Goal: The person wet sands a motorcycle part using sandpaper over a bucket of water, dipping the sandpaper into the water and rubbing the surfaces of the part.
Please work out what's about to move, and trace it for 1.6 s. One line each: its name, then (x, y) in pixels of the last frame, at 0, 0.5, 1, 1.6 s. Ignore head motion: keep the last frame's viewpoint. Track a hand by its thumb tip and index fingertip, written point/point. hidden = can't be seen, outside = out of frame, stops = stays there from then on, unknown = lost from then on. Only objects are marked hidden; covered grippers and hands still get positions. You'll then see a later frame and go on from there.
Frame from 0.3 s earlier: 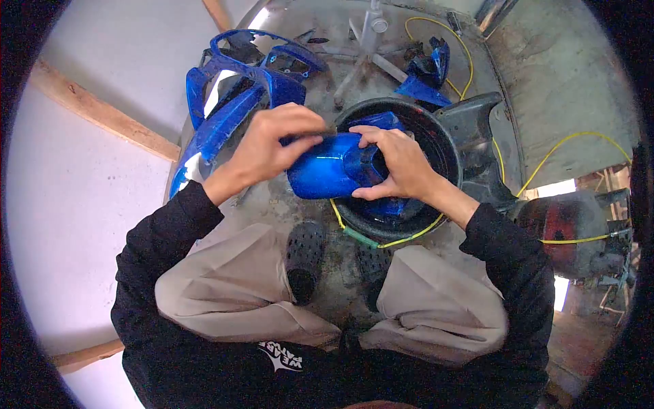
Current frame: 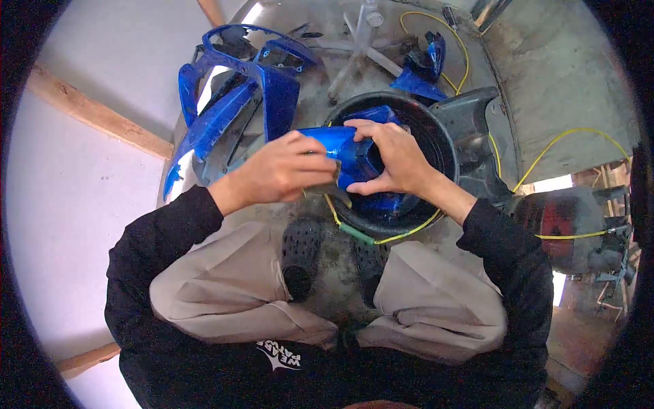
small gray piece of sandpaper: (329, 188) (338, 186) (329, 177) (329, 167)
left hand: (298, 194)/(329, 179) (313, 198)/(334, 187) (302, 179)/(327, 167) (300, 171)/(325, 153)

